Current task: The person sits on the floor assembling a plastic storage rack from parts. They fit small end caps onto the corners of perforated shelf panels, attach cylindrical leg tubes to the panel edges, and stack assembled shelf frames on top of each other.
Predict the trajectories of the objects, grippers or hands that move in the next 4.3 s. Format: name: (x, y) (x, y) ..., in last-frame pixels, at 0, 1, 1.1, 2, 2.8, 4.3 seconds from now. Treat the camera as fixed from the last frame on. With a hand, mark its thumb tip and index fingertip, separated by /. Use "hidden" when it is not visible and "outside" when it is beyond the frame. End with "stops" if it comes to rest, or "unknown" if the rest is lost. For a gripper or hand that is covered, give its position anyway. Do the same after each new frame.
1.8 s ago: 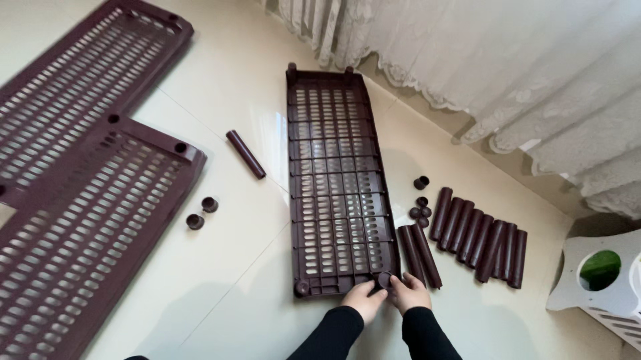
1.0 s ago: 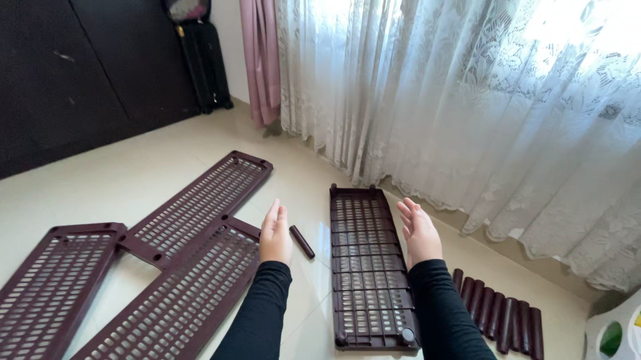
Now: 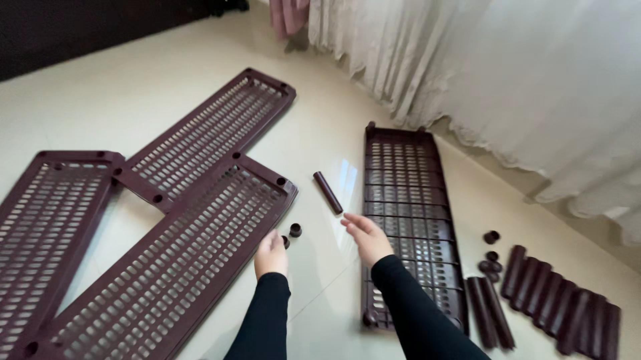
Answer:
maroon plastic end cap: (295, 230) (296, 230) (301, 228) (407, 208) (427, 215) (369, 314)
left hand: (279, 232)/(275, 228) (301, 241)/(292, 228) (305, 240)/(295, 228) (405, 207)/(396, 196) (410, 196)/(410, 202) (364, 302)/(363, 304)
right hand: (347, 224)/(344, 213) (306, 244)/(304, 229) (312, 241)/(310, 228) (417, 212)/(409, 200) (439, 209)/(436, 204) (373, 308)/(371, 303)

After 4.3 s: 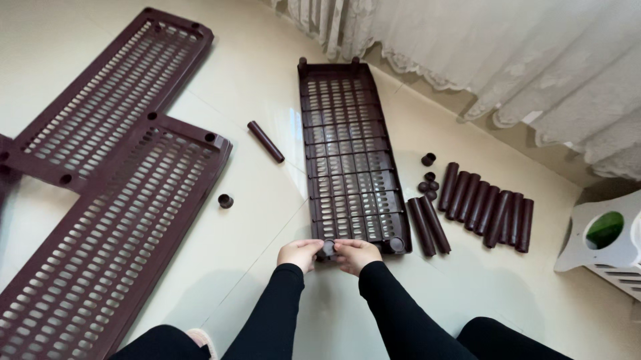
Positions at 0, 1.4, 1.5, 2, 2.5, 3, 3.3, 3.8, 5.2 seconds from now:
maroon perforated shelf panel: (348, 155) (348, 155) (348, 155) (348, 155) (348, 155) (348, 155) (348, 155) (352, 158) (262, 131)
maroon plastic end cap: (397, 244) (397, 244) (397, 244) (397, 244) (397, 244) (397, 244) (397, 244) (403, 241) (365, 80)
maroon plastic end cap: (329, 248) (327, 253) (327, 253) (328, 257) (327, 260) (325, 262) (325, 263) (330, 265) (408, 112)
left hand: (323, 239)/(323, 241) (323, 247)/(321, 254) (324, 248)/(322, 251) (321, 253)/(315, 255) (320, 257)/(317, 260) (318, 260)/(319, 262) (320, 247)/(309, 249) (327, 219)/(315, 222) (259, 151)/(245, 151)
right hand: (332, 242)/(330, 239) (332, 244)/(333, 243) (333, 246)/(334, 243) (336, 251)/(336, 252) (332, 254)/(339, 263) (325, 257)/(334, 268) (349, 249)/(339, 280) (367, 256)/(373, 263) (379, 174)/(371, 177)

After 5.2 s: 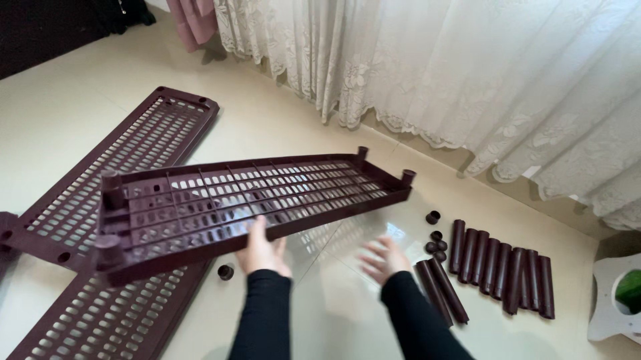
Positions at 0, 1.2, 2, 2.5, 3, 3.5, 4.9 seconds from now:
maroon perforated shelf panel: (262, 203) (311, 217) (335, 227) (332, 234) (333, 228) stops
maroon plastic end cap: (363, 152) (356, 136) (336, 128) (323, 130) stops
maroon plastic end cap: (409, 176) (404, 156) (388, 135) (376, 136) stops
maroon plastic end cap: (225, 272) (225, 272) (225, 272) (225, 272) (225, 272) (225, 272) (292, 291)
left hand: (260, 221)/(246, 220) (212, 241)/(238, 233) (306, 328)/(288, 328) (313, 348)/(309, 359) (246, 269)/(250, 270) (224, 287)/(214, 277) (280, 286)/(275, 290)
right hand: (385, 235)/(376, 236) (350, 219)/(346, 221) (375, 278)/(380, 250) (377, 287)/(379, 260) (352, 249)/(362, 230) (262, 265)/(258, 247) (289, 299)/(291, 280)

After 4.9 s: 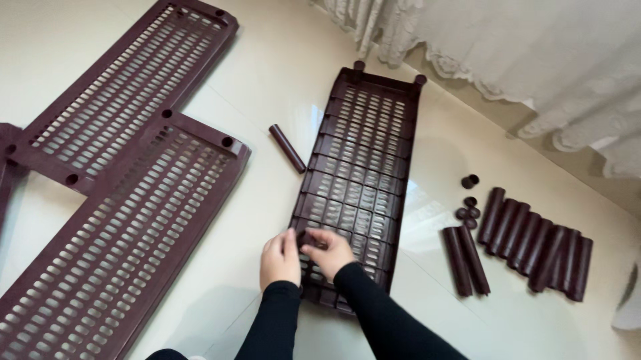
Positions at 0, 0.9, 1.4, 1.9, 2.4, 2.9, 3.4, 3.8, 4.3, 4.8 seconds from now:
maroon perforated shelf panel: (358, 180) (359, 156) (405, 186) (406, 210) (441, 208) (449, 212) (451, 208) (454, 208) (437, 199) (443, 183)
maroon plastic end cap: (359, 66) (358, 67) (326, 133) (327, 136) (323, 142) (322, 142) (323, 140) (323, 142) (324, 139) (329, 130)
maroon plastic end cap: (421, 80) (414, 90) (392, 130) (395, 137) hidden hidden hidden hidden hidden (396, 132)
maroon plastic end cap: (306, 240) (342, 211) outside (540, 267) (473, 208) (486, 242) (484, 258) (514, 328) (490, 294) (587, 265)
left hand: (293, 232)/(286, 234) (281, 189)/(299, 187) (338, 210)/(362, 199) (336, 237)/(358, 226) (360, 258)/(372, 228) (374, 271)/(376, 233) (384, 265)/(381, 234) (379, 261)/(379, 236) (373, 242)/(376, 222) (401, 257)/(336, 183)
right hand: (300, 246)/(304, 228) (351, 195)/(351, 184) (553, 256)/(479, 163) (498, 174)/(449, 158) (446, 135)/(424, 118) (457, 159)/(445, 144) (452, 172)/(442, 157) (482, 142)/(436, 163) (464, 274)/(422, 165) (465, 267)/(486, 141)

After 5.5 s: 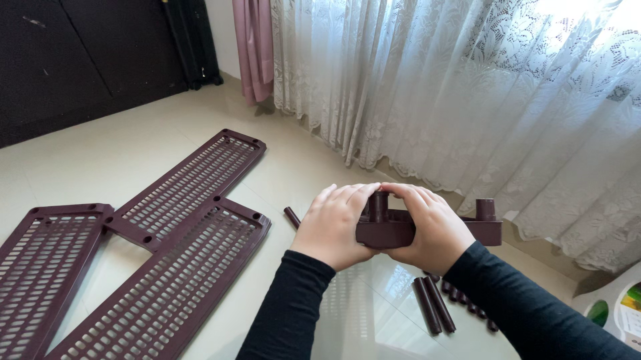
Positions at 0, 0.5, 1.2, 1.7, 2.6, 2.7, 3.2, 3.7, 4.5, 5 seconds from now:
maroon perforated shelf panel: (393, 222) (390, 223) (364, 221) (340, 233) (338, 253) (336, 253) (334, 245) stops
maroon plastic end cap: hidden hidden (329, 184) (333, 170) stops
maroon plastic end cap: (379, 202) (374, 205) (337, 231) (302, 274) (299, 336) (296, 338) hidden hidden hidden hidden
maroon plastic end cap: hidden hidden hidden hidden (426, 245) (426, 245) (426, 245) (426, 245) (422, 247) (413, 222)
left hand: (381, 247)/(376, 183) (378, 236)/(373, 193) (304, 236)/(335, 229) (272, 273)/(288, 276) (274, 320)/(275, 334) (272, 318)/(277, 341) (297, 299)/(278, 307) (407, 268)/(403, 258) (419, 260)/(422, 246) (407, 229)/(409, 221)
right hand: (384, 248)/(386, 187) (385, 248)/(385, 196) (339, 268)/(344, 224) (405, 236)/(413, 240) (366, 311)/(366, 316) (362, 314)/(356, 318) (379, 316)/(391, 319) (430, 264)/(439, 259) (422, 258)/(428, 251) (412, 231)/(418, 223)

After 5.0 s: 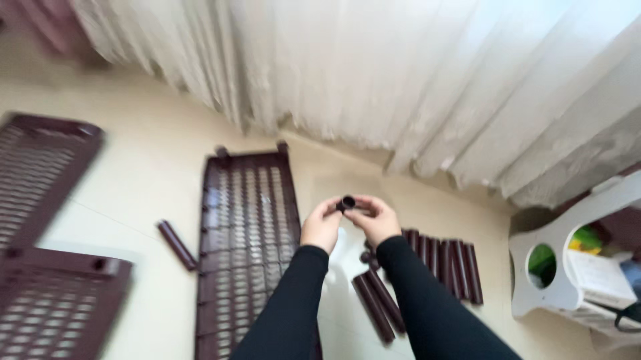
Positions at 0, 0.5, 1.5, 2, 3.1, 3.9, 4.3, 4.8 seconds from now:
maroon plastic end cap: (347, 204) (337, 217) (322, 273) (322, 281) outside outside stops
left hand: (340, 210)/(340, 198) (310, 232)/(323, 205) (309, 283)/(297, 270) (308, 276)/(302, 272) outside/(331, 355) outside outside outside
right hand: (347, 212)/(352, 197) (342, 227)/(339, 200) (336, 238)/(329, 245) (337, 254)/(333, 249) outside/(337, 356) outside outside outside

